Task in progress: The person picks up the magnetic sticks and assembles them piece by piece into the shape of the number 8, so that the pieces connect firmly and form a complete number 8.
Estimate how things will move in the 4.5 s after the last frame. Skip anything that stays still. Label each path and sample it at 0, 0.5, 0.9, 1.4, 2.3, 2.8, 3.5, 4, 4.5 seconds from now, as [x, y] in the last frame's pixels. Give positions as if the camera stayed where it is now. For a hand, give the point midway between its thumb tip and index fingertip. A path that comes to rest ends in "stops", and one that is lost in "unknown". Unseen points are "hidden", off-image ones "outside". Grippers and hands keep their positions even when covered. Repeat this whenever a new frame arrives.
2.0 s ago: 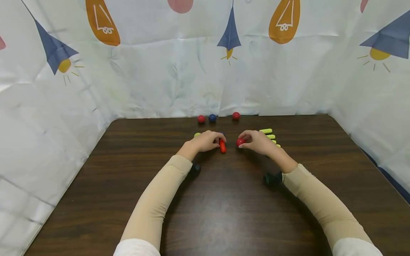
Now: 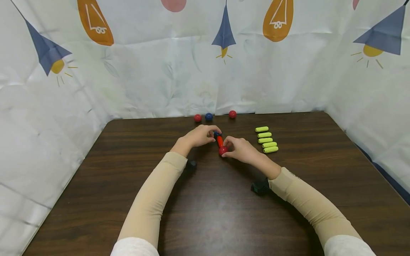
left hand: [212, 137] [197, 130] [191, 133] stops
right hand: [217, 152] [217, 153] [217, 153] [217, 153] [239, 131] [253, 125] [257, 128] stops

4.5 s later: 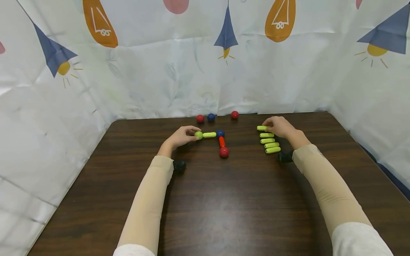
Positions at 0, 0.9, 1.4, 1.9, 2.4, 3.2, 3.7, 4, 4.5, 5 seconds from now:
yellow-green magnetic stick: [263, 128] [246, 127] [232, 130] [216, 137] [200, 140] [195, 146] [196, 144] stops
right hand: [259, 128] [242, 129] [228, 132] [210, 138] [195, 142] [189, 144] stops

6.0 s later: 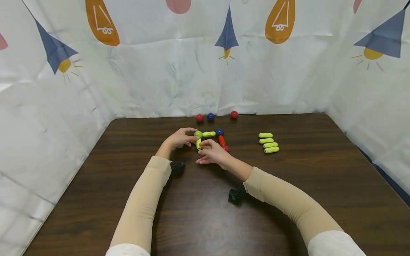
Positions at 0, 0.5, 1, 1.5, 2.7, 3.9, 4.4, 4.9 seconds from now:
red magnetic ball: [234, 114] [234, 114] [234, 114] [234, 114] [233, 115] [210, 143] [202, 150] [200, 152]
right hand: [193, 148] [204, 133] [221, 114] [229, 112] [227, 115] [202, 144] [194, 153] [191, 154]

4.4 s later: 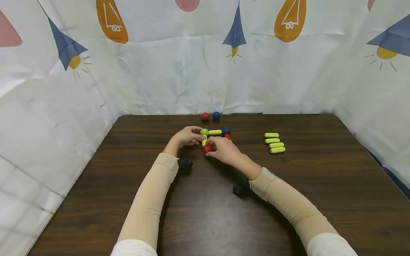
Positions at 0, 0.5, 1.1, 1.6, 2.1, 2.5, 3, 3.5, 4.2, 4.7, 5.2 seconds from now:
yellow-green magnetic stick: [272, 135] [272, 135] [272, 135] [272, 135] [272, 135] [272, 135] [272, 135] [271, 135] [271, 135] [262, 130] [252, 129]
left hand: [198, 133] [198, 132] [197, 133] [197, 133] [197, 134] [197, 136] [197, 142] [199, 147] [201, 149] stops
right hand: [199, 151] [197, 153] [197, 151] [204, 148] [226, 140] [244, 134] [263, 132] [267, 133] [267, 134] [257, 130] [246, 129]

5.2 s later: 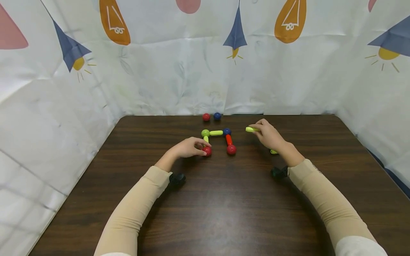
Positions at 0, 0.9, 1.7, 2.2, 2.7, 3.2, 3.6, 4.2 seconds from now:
yellow-green magnetic stick: [252, 129] [223, 139] [218, 149] stops
right hand: [247, 129] [216, 141] [212, 150] [212, 151] [219, 142] [225, 136] [238, 133] [255, 135]

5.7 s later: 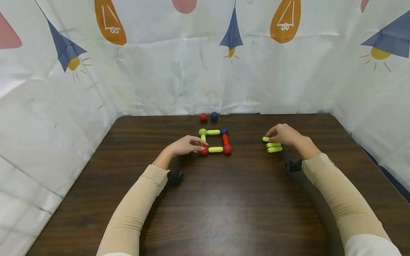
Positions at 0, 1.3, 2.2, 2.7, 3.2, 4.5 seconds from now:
yellow-green magnetic stick: [268, 139] [260, 139] [237, 154] [222, 162] [210, 162] [204, 161]
right hand: [263, 139] [255, 139] [230, 153] [216, 160] [203, 161] [199, 158]

